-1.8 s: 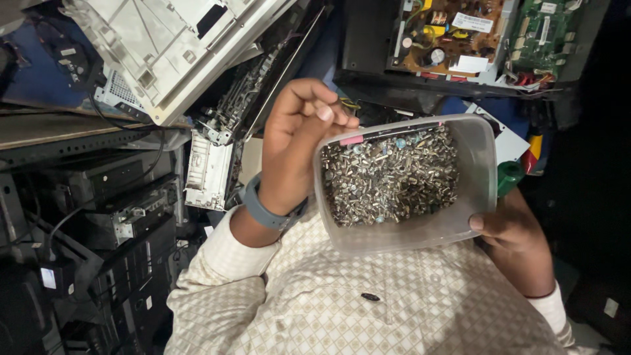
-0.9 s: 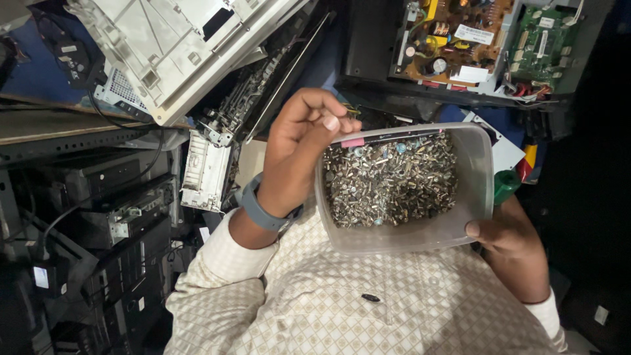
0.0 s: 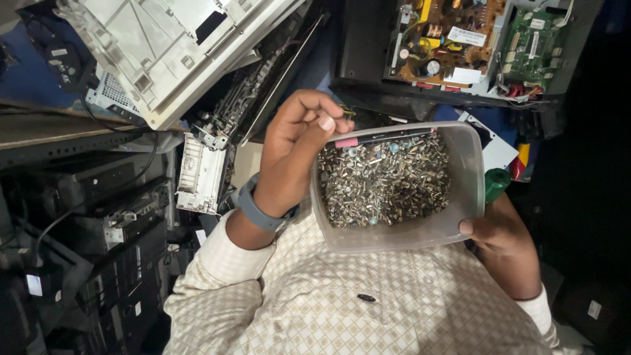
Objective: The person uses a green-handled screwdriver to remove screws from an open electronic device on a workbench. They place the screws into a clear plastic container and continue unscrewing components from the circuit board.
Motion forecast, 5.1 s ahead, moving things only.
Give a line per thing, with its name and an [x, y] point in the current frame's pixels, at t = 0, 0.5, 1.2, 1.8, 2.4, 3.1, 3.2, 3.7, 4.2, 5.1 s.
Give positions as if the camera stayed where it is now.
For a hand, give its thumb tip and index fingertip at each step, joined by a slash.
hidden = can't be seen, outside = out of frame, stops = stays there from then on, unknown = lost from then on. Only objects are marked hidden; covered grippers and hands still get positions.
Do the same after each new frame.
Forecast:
clear plastic container of screws: [397, 186] [400, 185] [402, 184] [394, 187] [392, 189] [391, 187] [391, 186] [384, 183] [409, 151] outside
green-handled screwdriver: [494, 185] [495, 184] [497, 185] [491, 192] [487, 192] [485, 192] [487, 191] [475, 192] [510, 160] outside
left hand: [329, 121]/[336, 114] [337, 126]/[350, 120] [365, 186]/[377, 170] [343, 214]/[346, 214] [342, 209]/[344, 211] [347, 214]/[346, 212] [349, 217]/[345, 211] [381, 216]/[390, 207] [362, 218]/[363, 213] [136, 26]/[138, 35]
right hand: [461, 225]/[447, 174] [465, 224]/[450, 170] [466, 227]/[452, 174] [460, 231]/[450, 185] [459, 231]/[446, 179] [455, 233]/[439, 172] [454, 233]/[439, 171] [451, 227]/[438, 187] [490, 182]/[460, 146] outside

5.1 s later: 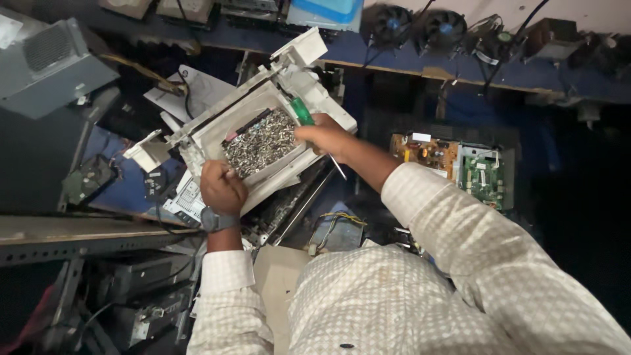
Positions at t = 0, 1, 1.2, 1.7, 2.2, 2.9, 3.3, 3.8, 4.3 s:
green-handled screwdriver: [312, 128] [518, 259] [522, 275] [555, 296] [526, 279] [480, 233] [468, 221] [454, 201] [439, 186]
small metal screw: hidden hidden [400, 238] [441, 248] [434, 247] [407, 223] [408, 219] hidden hidden
left hand: [231, 164]/[228, 168] [365, 218]/[360, 218] [394, 235]/[388, 230] [427, 247]/[433, 241] [425, 247]/[430, 242] [399, 228]/[404, 219] [400, 223]/[405, 212] [402, 213]/[403, 204] [397, 200]/[398, 191]
right hand: [296, 135]/[297, 137] [543, 253]/[506, 239] [533, 267]/[509, 256] [589, 319]/[576, 296] [551, 294]/[542, 275] [461, 240]/[482, 225] [446, 226]/[469, 218] [426, 215]/[455, 207] [416, 202]/[448, 183]

